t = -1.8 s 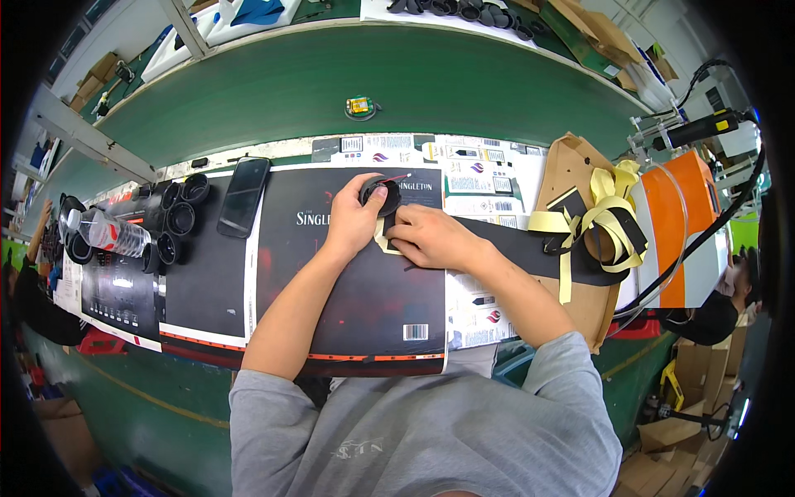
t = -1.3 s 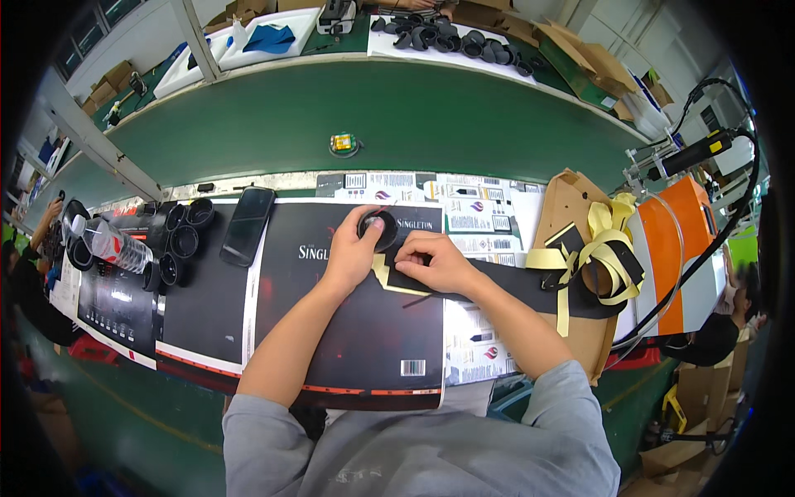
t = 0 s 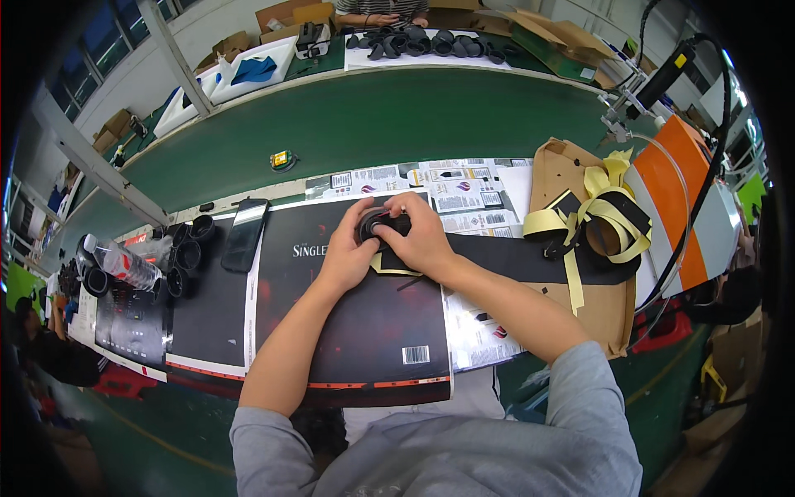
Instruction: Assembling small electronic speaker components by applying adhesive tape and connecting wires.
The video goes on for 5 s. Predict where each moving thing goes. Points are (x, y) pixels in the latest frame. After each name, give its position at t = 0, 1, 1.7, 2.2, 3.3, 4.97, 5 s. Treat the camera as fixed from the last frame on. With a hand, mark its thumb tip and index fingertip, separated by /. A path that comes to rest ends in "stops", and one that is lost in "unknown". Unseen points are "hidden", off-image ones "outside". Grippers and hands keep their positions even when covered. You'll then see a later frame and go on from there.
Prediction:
black round speaker housing: (378, 226) (333, 141) (203, 165) stops
left hand: (376, 239)/(373, 201) (325, 136)/(313, 129) (355, 248)/(360, 242) (370, 247)/(373, 240) (360, 248)/(364, 241) (137, 283)/(133, 281) (130, 281)/(129, 277)
right hand: (384, 225)/(390, 217) (368, 225)/(372, 230) (383, 234)/(379, 230) (401, 259)/(385, 253) (389, 253)/(386, 247) (386, 249)/(380, 244) (385, 249)/(378, 245)

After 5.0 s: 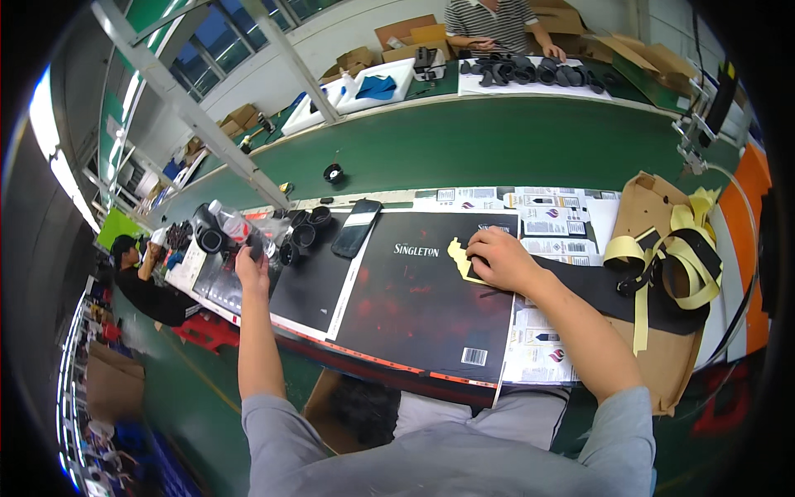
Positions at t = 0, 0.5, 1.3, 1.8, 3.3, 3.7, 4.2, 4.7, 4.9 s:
black round speaker housing: (255, 246) (459, 230) (472, 242) (468, 240) (480, 223) stops
left hand: (247, 245)/(246, 242) (467, 229)/(466, 214) (479, 239)/(482, 223) (477, 239)/(479, 220) (461, 212)/(478, 206) (463, 212)/(480, 206) (465, 212)/(482, 205) (459, 210)/(476, 207) (458, 210)/(476, 208)
right hand: (476, 259)/(471, 255) (475, 259)/(471, 252) (488, 255)/(487, 251) (485, 249)/(489, 230) (489, 274)/(476, 265) (486, 267)/(485, 261) (489, 266)/(473, 257) stops

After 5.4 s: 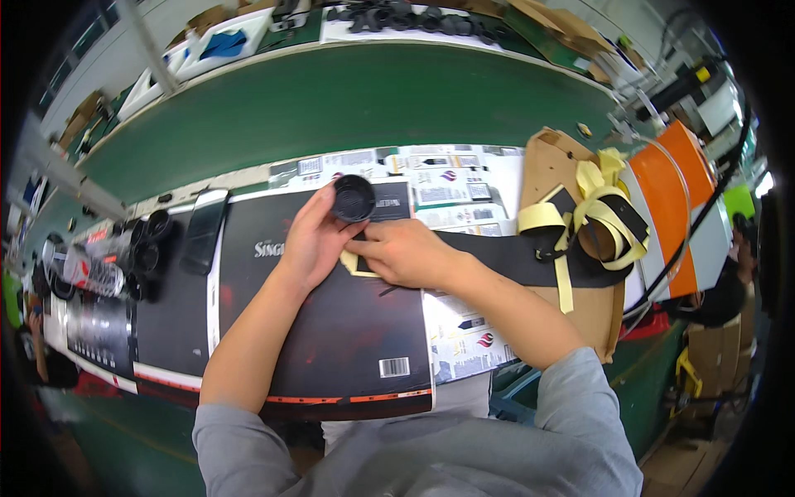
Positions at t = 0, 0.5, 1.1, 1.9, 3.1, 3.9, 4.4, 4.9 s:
small yellow circuit module with wires: (584, 129) (584, 129) (584, 129) (584, 129) (584, 129) (494, 111) (409, 61) (409, 61)
right hand: (371, 259)/(353, 249) (361, 261)/(355, 249) (362, 260)/(360, 250) (360, 259)/(361, 253) (383, 262)/(368, 247) (490, 117)/(506, 117) (372, 256)/(386, 244) (378, 267)/(375, 256)

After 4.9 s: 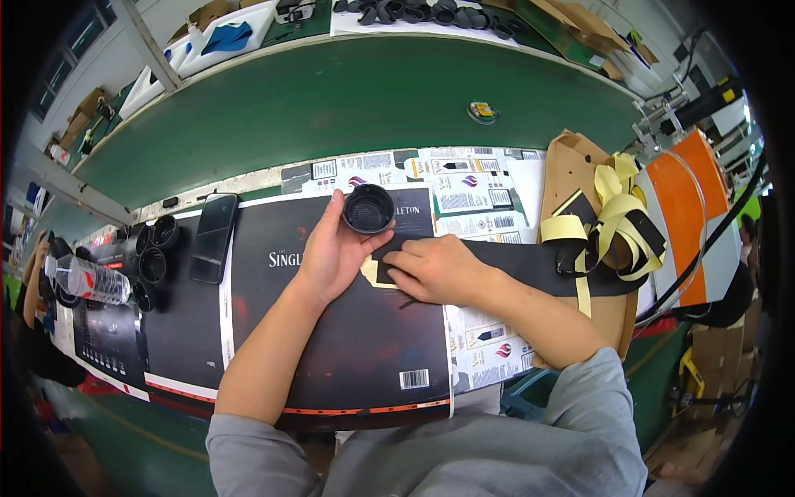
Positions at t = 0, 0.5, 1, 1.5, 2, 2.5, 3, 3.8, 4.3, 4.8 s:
right hand: (397, 276)/(395, 265) (404, 295)/(382, 279) (396, 297)/(380, 279) (394, 295)/(384, 284) (393, 294)/(383, 282) (390, 292)/(380, 281) (382, 293)/(383, 281) (383, 291)/(373, 275) (381, 292)/(383, 280) (433, 163)/(430, 171)

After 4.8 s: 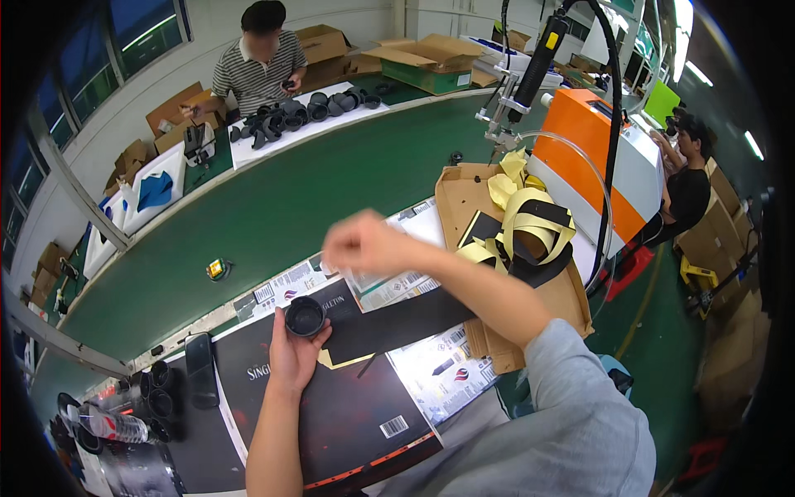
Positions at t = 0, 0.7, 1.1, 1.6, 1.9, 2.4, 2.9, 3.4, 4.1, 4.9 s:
black round speaker housing: (304, 317) (344, 307) (320, 315) (304, 335) (297, 334) (288, 331) (294, 327) (322, 330) (328, 329) (327, 307)
small speaker driver with wires: (456, 158) (446, 146) (326, 279) (339, 307) (328, 325) (340, 329) (334, 298) (312, 332) (315, 333) (322, 315)
left hand: (275, 309)/(305, 304) (321, 294)/(343, 284) (299, 303)/(312, 280) (288, 316)/(315, 309) (280, 315)/(309, 309) (264, 313)/(293, 299) (262, 312)/(300, 304) (286, 314)/(330, 312) (293, 307)/(336, 312) (319, 317)/(315, 308)
right hand: (328, 262)/(331, 267) (444, 143)/(444, 136) (347, 277)/(336, 267) (354, 297)/(346, 294) (344, 329)/(336, 308) (351, 316)/(347, 314) (350, 305)/(344, 290) (335, 338)/(327, 324) (330, 335)/(331, 323) (336, 322)/(330, 291)

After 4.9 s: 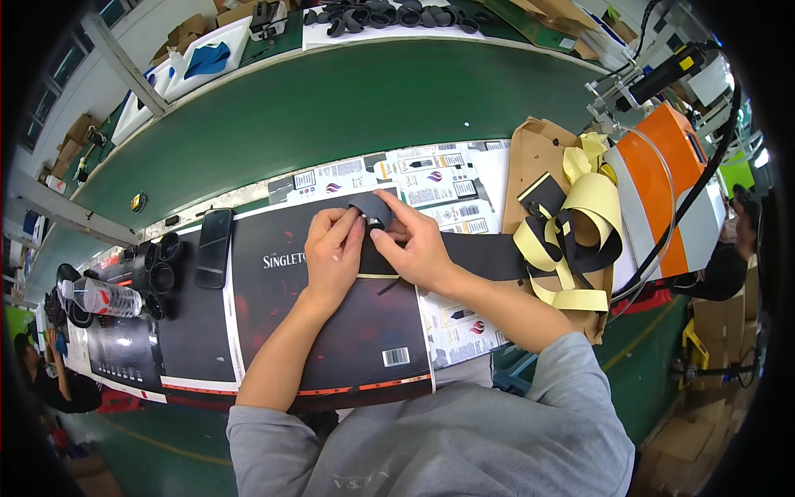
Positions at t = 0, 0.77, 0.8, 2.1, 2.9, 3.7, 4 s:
black round speaker housing: (370, 212) (361, 219) (360, 220) (349, 217) (339, 212) (359, 219) (365, 220)
small speaker driver with wires: (373, 222) (363, 219) (362, 220) (350, 216) (338, 211) (359, 219) (365, 220)
left hand: (358, 221)/(358, 210) (367, 233)/(362, 214) (367, 233)/(363, 215) (369, 214)/(359, 196) (348, 204)/(344, 193) (363, 230)/(357, 197) (369, 232)/(362, 199)
right hand: (376, 231)/(379, 197) (379, 221)/(368, 204) (379, 221)/(368, 205) (373, 218)/(362, 191) (371, 261)/(361, 252) (373, 223)/(372, 217) (375, 225)/(375, 217)

